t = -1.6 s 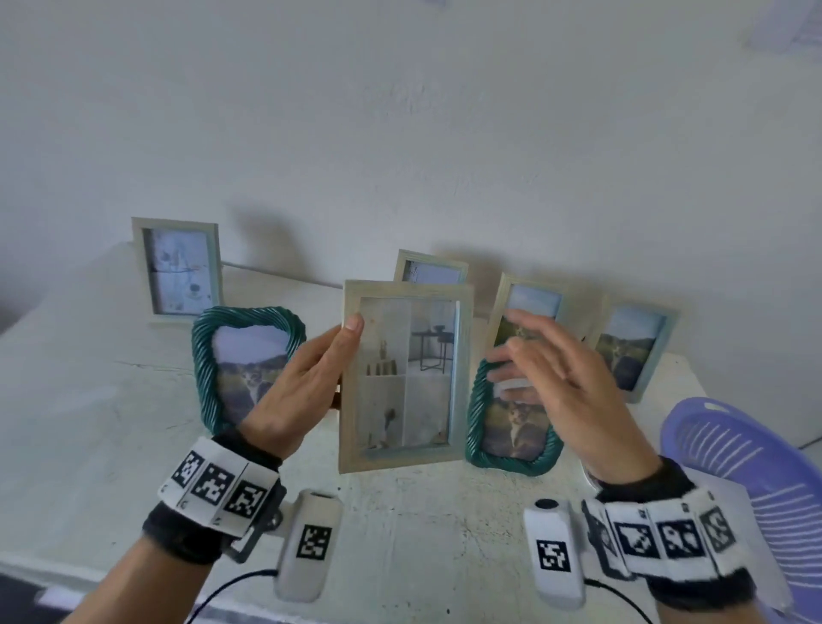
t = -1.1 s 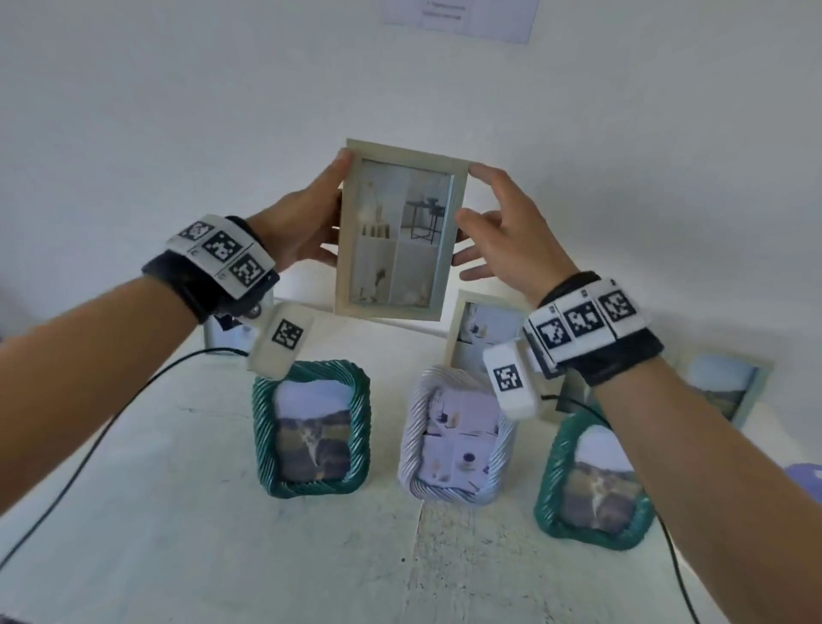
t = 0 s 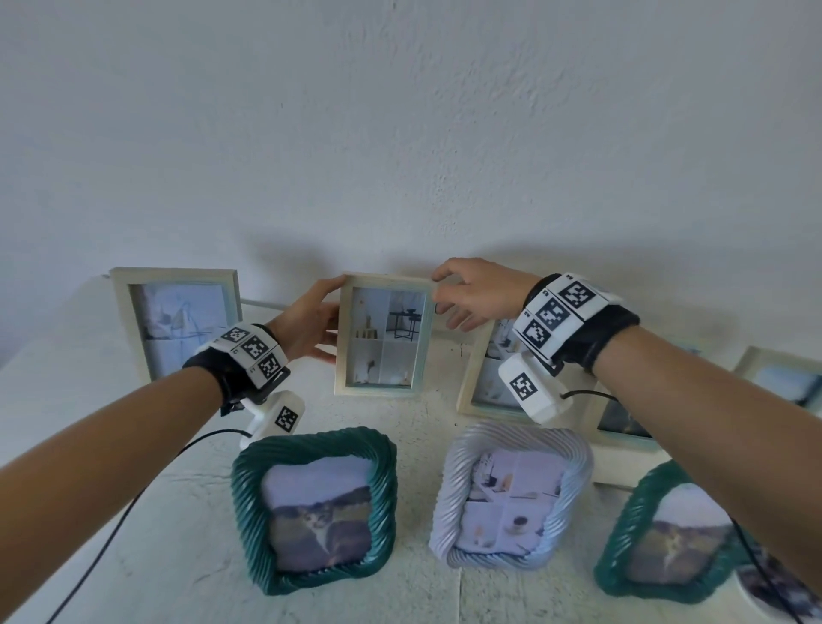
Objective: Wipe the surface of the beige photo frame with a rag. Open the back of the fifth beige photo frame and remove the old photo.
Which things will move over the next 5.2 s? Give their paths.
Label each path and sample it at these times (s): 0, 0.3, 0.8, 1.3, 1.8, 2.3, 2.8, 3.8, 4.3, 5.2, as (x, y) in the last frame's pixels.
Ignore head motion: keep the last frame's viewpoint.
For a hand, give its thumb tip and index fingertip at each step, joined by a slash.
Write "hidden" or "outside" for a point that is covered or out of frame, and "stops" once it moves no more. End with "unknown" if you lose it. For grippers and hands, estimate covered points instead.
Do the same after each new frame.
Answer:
beige photo frame with scribbled glass: (177, 322) (177, 322) (191, 335) (259, 261) (564, 598) outside outside outside outside outside
still-life collage photo: (180, 324) (180, 324) (197, 334) (264, 261) (555, 582) outside hidden hidden hidden hidden
left hand: (350, 276)/(370, 318) (323, 290)/(319, 296) (133, 305)/(117, 289) (158, 242)/(140, 153) (507, 572)/(520, 478) outside outside outside outside outside
right hand: (431, 293)/(430, 280) (420, 242)/(415, 223) (238, 303)/(237, 299) (315, 221)/(282, 184) outside/(691, 518) outside outside outside outside outside

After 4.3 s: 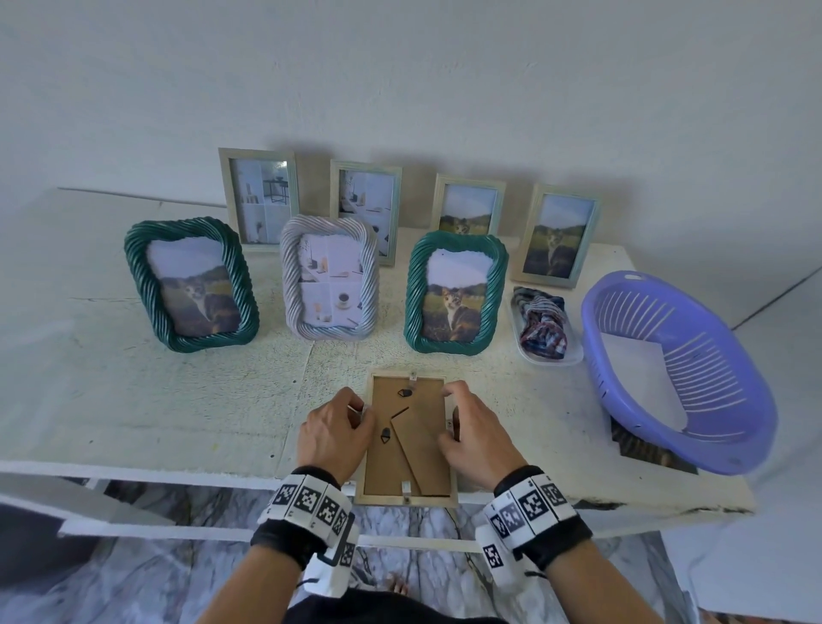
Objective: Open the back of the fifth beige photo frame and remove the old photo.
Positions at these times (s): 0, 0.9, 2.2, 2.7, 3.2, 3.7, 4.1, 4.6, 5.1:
brown frame backing board: (407, 439) (415, 449) (415, 444) (414, 444) (414, 444) (489, 434) (506, 444) (514, 458) (514, 458)
left hand: (369, 404)/(362, 414) (378, 415)/(369, 423) (377, 431)/(374, 409) stops
right hand: (441, 432)/(440, 397) (424, 387)/(431, 375) (408, 516)/(414, 493) (426, 514)/(433, 508) (406, 464)/(416, 443) (480, 451)/(483, 417) (487, 455)/(499, 427) (381, 492)/(410, 396) (379, 490)/(411, 395)

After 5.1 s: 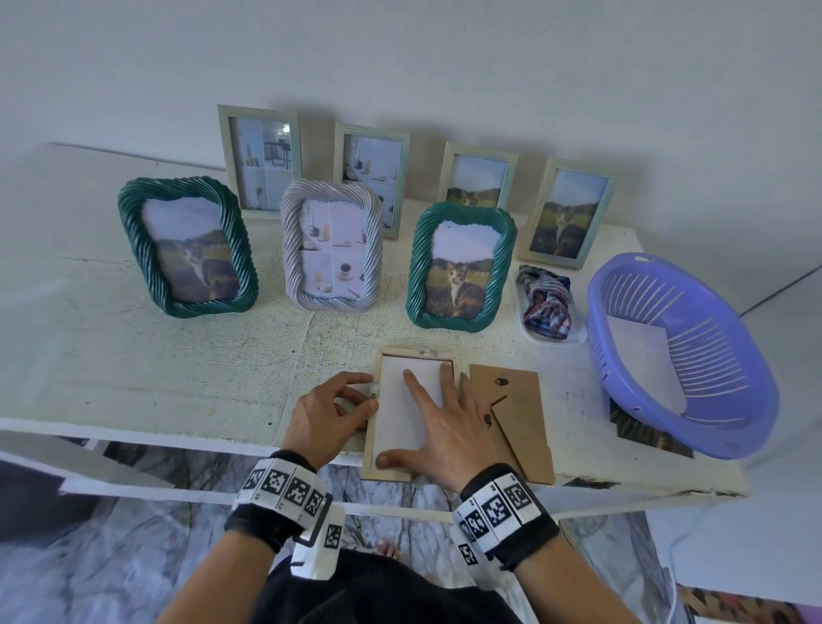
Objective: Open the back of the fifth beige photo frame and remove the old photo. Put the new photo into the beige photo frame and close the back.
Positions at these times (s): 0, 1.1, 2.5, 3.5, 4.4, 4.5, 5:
still-life collage photo: (410, 412) (415, 395) (599, 476) (665, 429) (644, 434) stops
cat photo with white back: (645, 363) (645, 363) (645, 363) (645, 363) (661, 368) (660, 368) (667, 349)
purple plastic basket: (683, 355) (683, 355) (683, 355) (674, 338) (657, 359) stops
left hand: (374, 402)/(373, 381) (381, 385)/(371, 373) (578, 397)/(587, 362) (646, 381)/(646, 357) (670, 416)/(639, 385) (674, 415)/(641, 385) (672, 411)/(641, 378)
right hand: (376, 461)/(411, 369) (385, 435)/(424, 350) (635, 518)/(631, 474) (690, 430)/(687, 426) (649, 345)/(646, 324) (668, 356)/(655, 338) (650, 304)/(652, 300)

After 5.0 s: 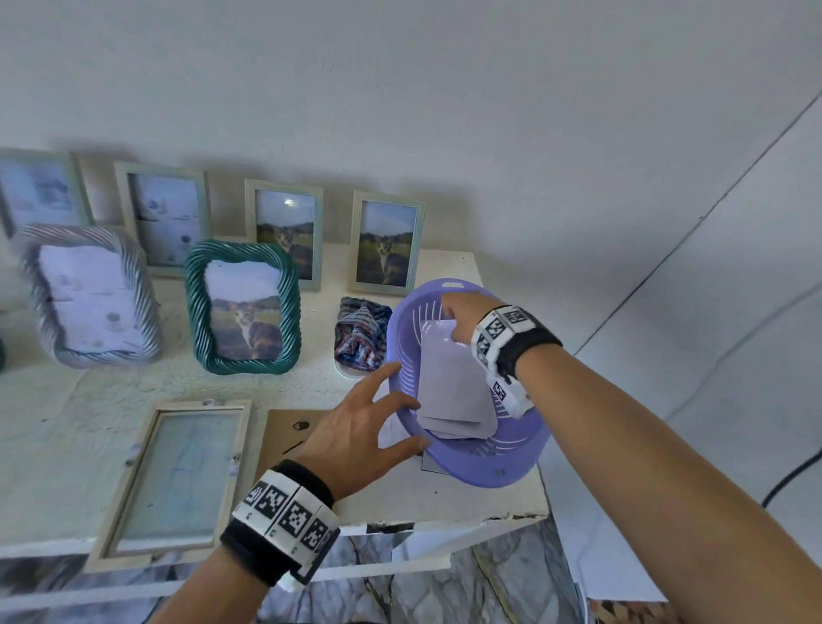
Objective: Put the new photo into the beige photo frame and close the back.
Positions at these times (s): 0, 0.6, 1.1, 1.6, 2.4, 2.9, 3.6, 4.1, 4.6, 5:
beige photo frame with scribbled glass: (175, 481) (175, 481) (175, 483) (194, 475) stops
brown frame backing board: (288, 444) (288, 444) (288, 444) (288, 444) (288, 472) (187, 475) (169, 482) stops
cat photo with white back: (453, 373) (272, 372) (62, 478) (44, 504) outside outside hidden hidden hidden hidden
purple plastic basket: (467, 382) (498, 373) stops
left hand: (427, 442)/(418, 407) (257, 361)/(269, 333) (113, 448)/(116, 426) (124, 475)/(134, 446) (125, 477)/(130, 447) (124, 477)/(131, 448) (124, 476)/(129, 449) (122, 477)/(130, 448) (117, 475)/(144, 455) (123, 474)/(135, 438)
right hand: (454, 327)/(452, 323) (337, 302)/(333, 286) (200, 472)/(200, 429) (201, 486)/(200, 457) (281, 485)/(311, 444) (182, 484)/(216, 450) (222, 468)/(214, 447) (216, 469)/(232, 458) (218, 464)/(233, 458) (217, 420)/(223, 387)

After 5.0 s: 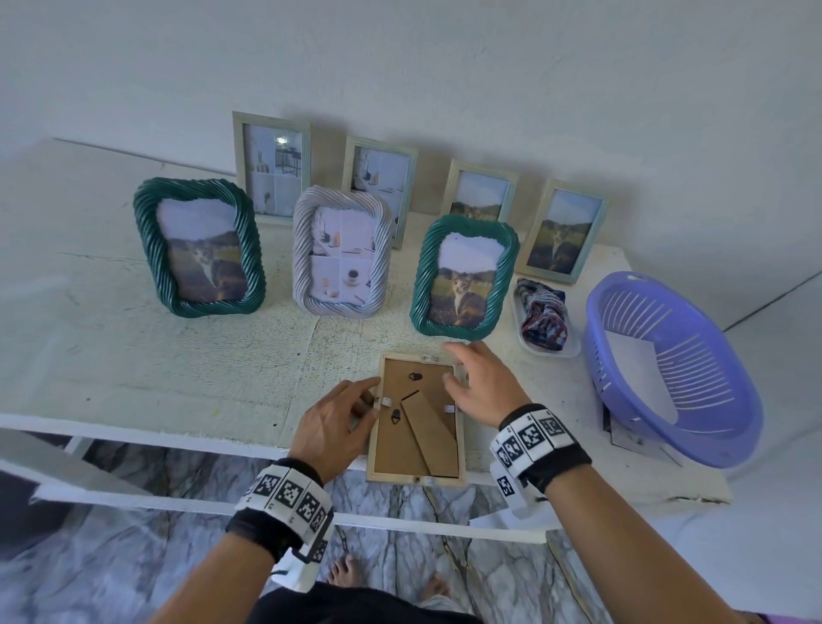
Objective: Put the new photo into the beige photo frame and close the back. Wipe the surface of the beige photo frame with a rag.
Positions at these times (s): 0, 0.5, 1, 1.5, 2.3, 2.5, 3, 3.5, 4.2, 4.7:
beige photo frame with scribbled glass: (417, 418) (416, 419) (414, 419) (415, 416) (417, 415) (413, 409) (496, 423) (432, 385) (390, 367) (409, 379)
striped rag: (542, 316) (542, 316) (542, 316) (542, 316) (542, 316) (542, 316) (542, 316) (542, 316) (535, 302) (444, 336)
cat photo with white back: hidden hidden hidden hidden hidden hidden (511, 419) (446, 379) (391, 353) (408, 370)
left hand: (375, 408)/(380, 380) (375, 408)/(378, 378) (375, 409)/(378, 377) (375, 406)/(378, 375) (381, 398)/(377, 366) (389, 364)/(385, 346) (450, 386)/(443, 371) (393, 345)/(388, 319) (345, 332)/(337, 295) (374, 341)/(369, 300)
right hand: (445, 374)/(442, 347) (450, 390)/(428, 366) (412, 474)/(429, 385) (427, 477)/(428, 413) (439, 424)/(440, 382) (443, 416)/(447, 378) (533, 409)/(525, 392) (512, 332)/(515, 311) (540, 311)/(538, 294) (436, 370)/(437, 333)

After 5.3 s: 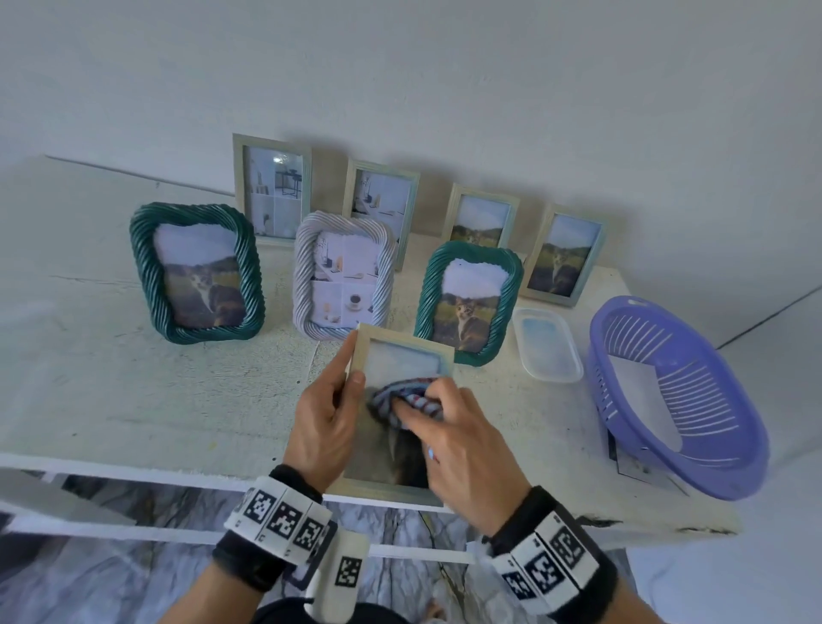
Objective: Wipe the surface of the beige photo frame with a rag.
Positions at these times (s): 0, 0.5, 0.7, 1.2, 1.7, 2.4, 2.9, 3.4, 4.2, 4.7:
beige photo frame with scribbled glass: (393, 414) (389, 417) (387, 415) (376, 409) (380, 409) (377, 434) (386, 421) (386, 423) (375, 431) (377, 432)
striped rag: (405, 400) (403, 386) (425, 372) (395, 423) (407, 404) (383, 400) (400, 400) (409, 406) (372, 412) (373, 378)
cat photo with white back: (393, 419) (388, 422) (387, 415) (375, 407) (377, 410) (377, 436) (382, 424) (383, 423) (370, 444) (376, 434)
left hand: (357, 373)/(352, 330) (351, 372)/(346, 329) (345, 372)/(340, 329) (333, 368)/(329, 331) (336, 367)/(333, 330) (346, 387)/(342, 346) (345, 374)/(342, 337) (346, 379)/(343, 340) (344, 381)/(343, 341) (333, 385)/(337, 347)
right hand: (420, 447)/(400, 409) (424, 434)/(398, 395) (443, 407)/(415, 377) (428, 466)/(390, 440) (429, 442)/(398, 418) (402, 426)/(377, 399) (405, 436)/(383, 408) (420, 435)/(395, 409) (406, 457)/(367, 435) (405, 409)/(369, 383)

